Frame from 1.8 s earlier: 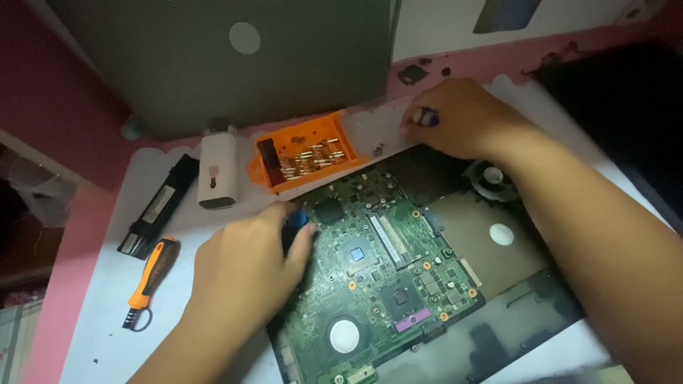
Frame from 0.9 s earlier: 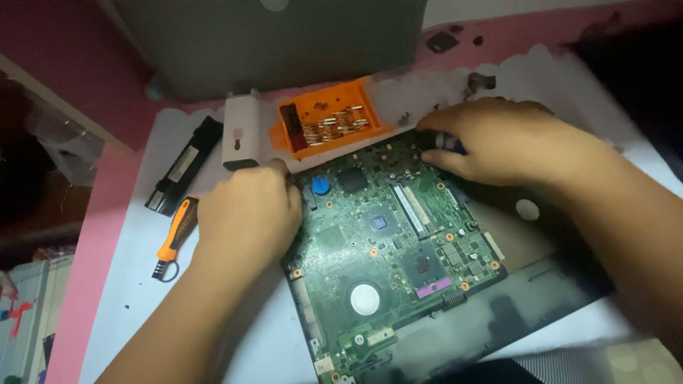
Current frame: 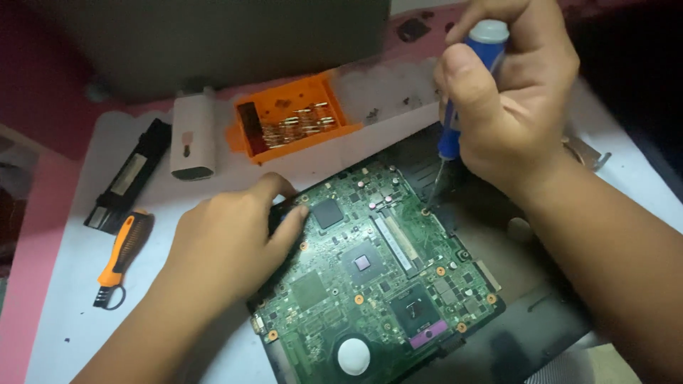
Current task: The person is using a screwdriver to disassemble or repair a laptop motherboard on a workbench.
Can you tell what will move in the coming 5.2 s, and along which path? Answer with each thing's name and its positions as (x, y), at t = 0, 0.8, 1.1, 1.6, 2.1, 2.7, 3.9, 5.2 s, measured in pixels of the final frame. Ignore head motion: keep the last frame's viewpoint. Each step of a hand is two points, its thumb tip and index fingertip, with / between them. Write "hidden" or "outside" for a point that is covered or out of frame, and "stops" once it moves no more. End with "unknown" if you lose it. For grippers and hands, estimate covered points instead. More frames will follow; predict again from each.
blue-handled screwdriver: (457, 123) (437, 132) (447, 167) (463, 134) (462, 139) (457, 139) (459, 129) (463, 136)
left hand: (301, 211)/(284, 206) (303, 212)/(284, 201) (389, 199)/(397, 170) (457, 175)/(454, 134) (470, 177)/(453, 170) (455, 177)/(442, 180) (477, 181)/(412, 180) (477, 187)/(439, 178)
right hand: (452, 48)/(461, 41) (403, 117)/(407, 76) (454, 177)/(396, 121) (486, 102)/(458, 57) (465, 169)/(455, 91) (482, 107)/(457, 74) (444, 161)/(440, 89) (461, 167)/(467, 97)

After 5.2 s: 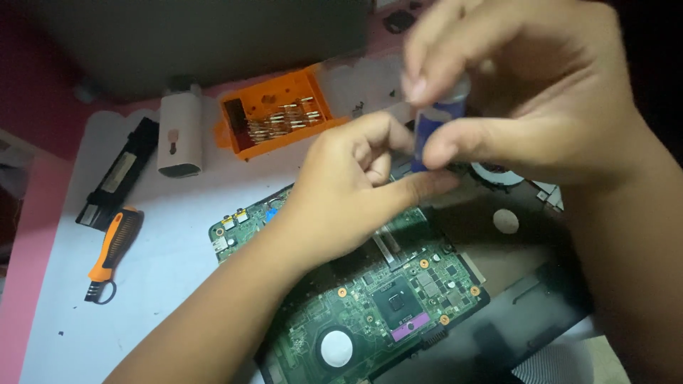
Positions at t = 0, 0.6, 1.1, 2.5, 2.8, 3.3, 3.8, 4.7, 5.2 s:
blue-handled screwdriver: (432, 130) (431, 135) (441, 122) (532, 41) hidden hidden hidden hidden (408, 72)
left hand: (452, 182)/(414, 174) (450, 179)/(402, 171) (406, 144)/(409, 132) (385, 147)/(378, 80) (356, 119)/(366, 80) (353, 120)/(351, 83) (335, 116)/(316, 102) (209, 156)/(218, 152) (295, 204)/(296, 184)
right hand: (425, 162)/(429, 91) (449, 146)/(421, 83) (428, 114)/(418, 42) outside (380, 131)/(390, 104) (382, 111)/(367, 112) (373, 114)/(380, 104) (403, 68)/(395, 39) (401, 50)/outside

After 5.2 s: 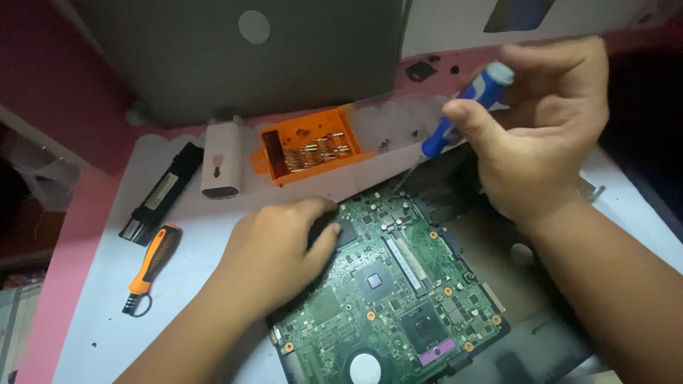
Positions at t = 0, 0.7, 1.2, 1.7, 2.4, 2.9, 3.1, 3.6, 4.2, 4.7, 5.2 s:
blue-handled screwdriver: (454, 123) (453, 121) (451, 123) (414, 120) (410, 115) (410, 120) (406, 120) (412, 115) (411, 116) (410, 117) (410, 110)
left hand: (334, 229)/(332, 210) (336, 233)/(330, 211) (335, 232)/(331, 211) (374, 163)/(378, 167) (425, 151)/(397, 135) (411, 150)/(425, 137) (418, 154)/(397, 153) (413, 146)/(405, 136) (415, 149)/(402, 138) (421, 147)/(418, 131) (420, 142)/(396, 137)
right hand: (449, 105)/(515, 59) (450, 97)/(516, 62) (451, 98)/(513, 66) (413, 113)/(422, 57) (414, 110)/(408, 26) (422, 94)/(405, 58) (405, 112)/(414, 30) (413, 111)/(409, 61) (428, 96)/(409, 49) (406, 107)/(407, 57) (398, 134)/(401, 67)

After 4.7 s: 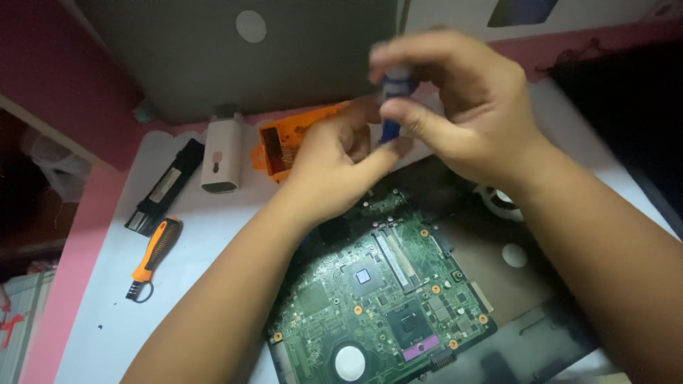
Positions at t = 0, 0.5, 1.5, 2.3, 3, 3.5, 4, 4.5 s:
blue-handled screwdriver: (393, 115) (392, 109) (400, 112) (404, 108) (447, 86) (488, 68) (509, 59) (434, 96)
left hand: (406, 145)/(405, 128) (405, 139)/(383, 134) (415, 152)/(402, 114) (416, 146)/(394, 132) (386, 185)/(381, 183) (392, 143)/(387, 146) (410, 114)/(418, 120) (299, 207)/(305, 204)
right hand: (385, 106)/(384, 56) (377, 132)/(379, 66) (380, 120)/(395, 62) (375, 126)/(385, 78) (456, 34)/(474, 4) outside/(535, 6) outside (428, 60)/(473, 16)

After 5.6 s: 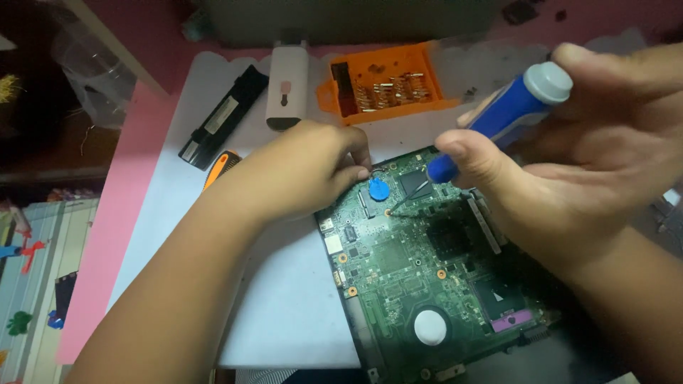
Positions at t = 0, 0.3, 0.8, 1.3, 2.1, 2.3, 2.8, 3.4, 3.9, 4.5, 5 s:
blue-handled screwdriver: (486, 130) (475, 131) (439, 125) (437, 123) (444, 131) (441, 128) (432, 132) (445, 143) (443, 138) stops
left hand: (364, 175)/(363, 173) (364, 175)/(361, 172) (417, 182)/(441, 153) (418, 185)/(431, 166) (421, 177)/(422, 175) (437, 202)/(397, 163) (433, 204)/(415, 135) (445, 226)/(405, 175) (437, 196)/(399, 180) (435, 191)/(422, 171) (431, 187)/(437, 163)
right hand: (433, 131)/(565, 54) (431, 139)/(542, 59) (435, 149)/(488, 51) (416, 145)/(484, 40) (481, 124)/(472, 57) (441, 128)/(472, 23) (456, 124)/(479, 18) (417, 172)/(454, 79) (454, 145)/(461, 55) (475, 137)/(472, 60) (426, 175)/(475, 37)

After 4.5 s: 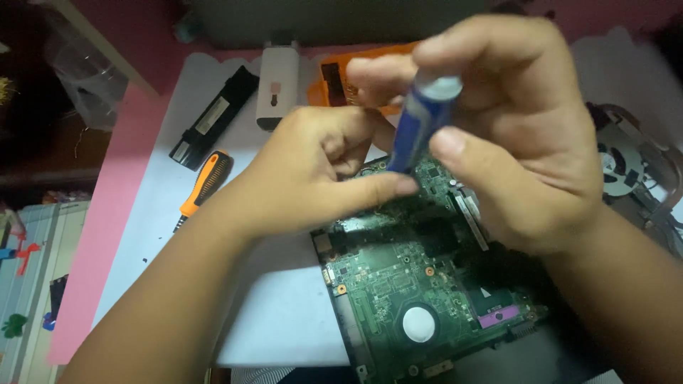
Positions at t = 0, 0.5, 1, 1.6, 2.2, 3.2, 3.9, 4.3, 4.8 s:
blue-handled screwdriver: (416, 130) (418, 133) (415, 138) (422, 134) (469, 92) (512, 56) (465, 176) (424, 167) (542, 45)
tiny metal screw: hidden hidden hidden hidden (376, 212) hidden (389, 146) hidden hidden
left hand: (412, 190)/(401, 171) (407, 186)/(415, 163) (421, 206)/(383, 170) (417, 196)/(371, 176) (361, 181)/(370, 172) (374, 225)/(406, 199) (394, 160)/(380, 108) (390, 167)/(378, 123) (317, 105)/(313, 94)
right hand: (442, 137)/(437, 61) (397, 174)/(438, 38) (377, 181)/(396, 72) (388, 176)/(400, 81) (504, 47)/(517, 10) (564, 1)/(573, 7) (396, 169)/(396, 139) (404, 162)/(393, 159) (540, 62)/(539, 64)

